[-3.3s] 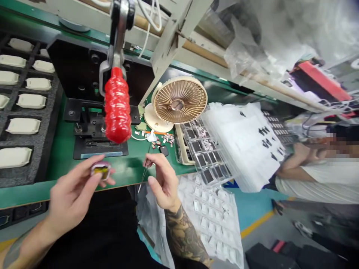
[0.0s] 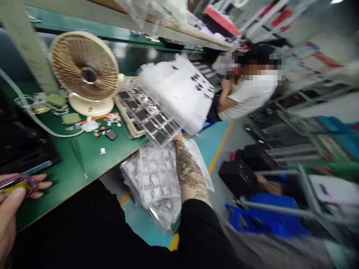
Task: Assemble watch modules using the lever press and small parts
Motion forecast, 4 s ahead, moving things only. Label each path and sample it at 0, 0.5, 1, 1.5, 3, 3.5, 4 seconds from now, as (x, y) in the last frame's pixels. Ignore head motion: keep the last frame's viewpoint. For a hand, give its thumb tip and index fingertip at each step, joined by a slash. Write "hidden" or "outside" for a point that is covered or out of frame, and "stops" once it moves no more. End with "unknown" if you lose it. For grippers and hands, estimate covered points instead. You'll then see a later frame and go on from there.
purple watch module: hidden (9, 185) (6, 181) (3, 188) (4, 206) hidden hidden
purple watch back cover: hidden hidden (149, 140) (1, 187) (4, 203) hidden hidden

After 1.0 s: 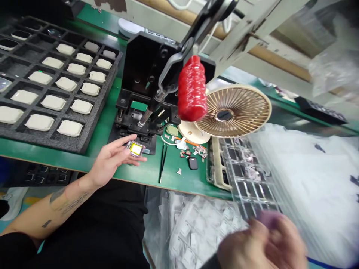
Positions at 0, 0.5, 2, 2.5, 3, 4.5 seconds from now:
purple watch module: (135, 149) (134, 153) (127, 162) hidden hidden (130, 156)
purple watch back cover: (269, 219) (134, 151) (128, 161) hidden hidden (130, 155)
left hand: (132, 147)/(137, 135) (135, 157)/(140, 140) (136, 167)/(130, 158) unknown
right hand: (251, 211)/(277, 210) (139, 159)/(135, 148) (260, 175)/(254, 165) (253, 170)/(247, 163) (280, 177)/(272, 173) (142, 158)/(141, 157)

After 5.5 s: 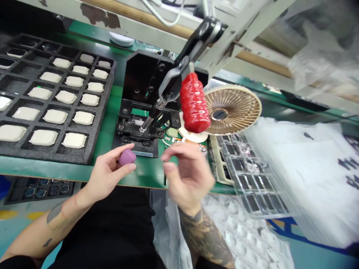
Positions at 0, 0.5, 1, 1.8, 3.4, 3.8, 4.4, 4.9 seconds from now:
press lever with red handle: (194, 103) (194, 100) (194, 95) stops
black tweezers: (165, 178) (165, 178) (165, 178) (165, 178) (165, 178) (160, 154) (191, 163) (182, 172)
purple watch module: hidden hidden (134, 134) (161, 151) (70, 54) stops
purple watch module: hidden hidden hidden hidden hidden hidden (122, 185) (139, 156)
left hand: (136, 164)/(134, 144) (134, 166)/(133, 149) (131, 168)/(132, 151) (135, 148)/(141, 139) (63, 43)/(58, 38) unknown

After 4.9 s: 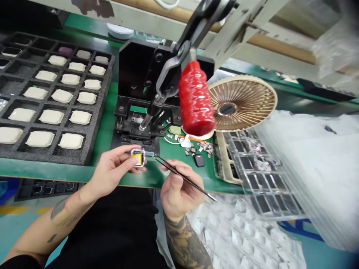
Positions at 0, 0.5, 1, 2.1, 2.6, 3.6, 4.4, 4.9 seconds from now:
black tweezers: (182, 176) (167, 175) (166, 170) (172, 173) outside (171, 166) stops
purple watch module: (138, 157) (135, 158) (134, 159) (132, 153) (130, 158) hidden hidden (145, 166)
left hand: (141, 158)/(142, 148) (140, 159)/(139, 153) (140, 161)/(140, 154) (126, 149)/(133, 142) (133, 158)/(130, 146) unknown
right hand: (175, 175)/(177, 169) (154, 170)/(154, 166) (153, 166)/(152, 163) (164, 171)/(163, 169) outside (272, 152)/(263, 147) (274, 150)/(268, 148) (191, 168)/(192, 163)

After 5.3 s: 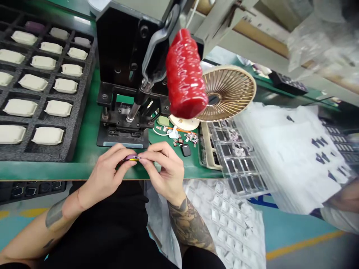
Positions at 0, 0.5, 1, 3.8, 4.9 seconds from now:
right hand: (142, 157)/(138, 156) (140, 158)/(137, 158) (139, 156)/(135, 157) (173, 198)/(173, 190) (165, 181)/(166, 175)

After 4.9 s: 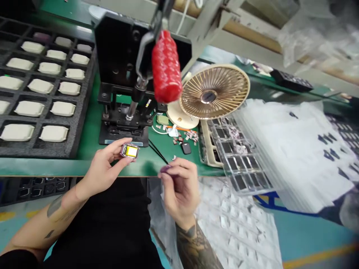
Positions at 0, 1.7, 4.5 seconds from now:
press lever with red handle: (166, 67) hidden (209, 102)
purple watch module: hidden (124, 122) (6, 27)
purple watch module: (130, 151) (122, 147) hidden
purple watch back cover: hidden (124, 121) (5, 26)
purple watch back cover: (165, 170) (123, 146) hidden
left hand: (133, 157)/(133, 140) (128, 158)/(121, 146) (6, 38)/(7, 34)

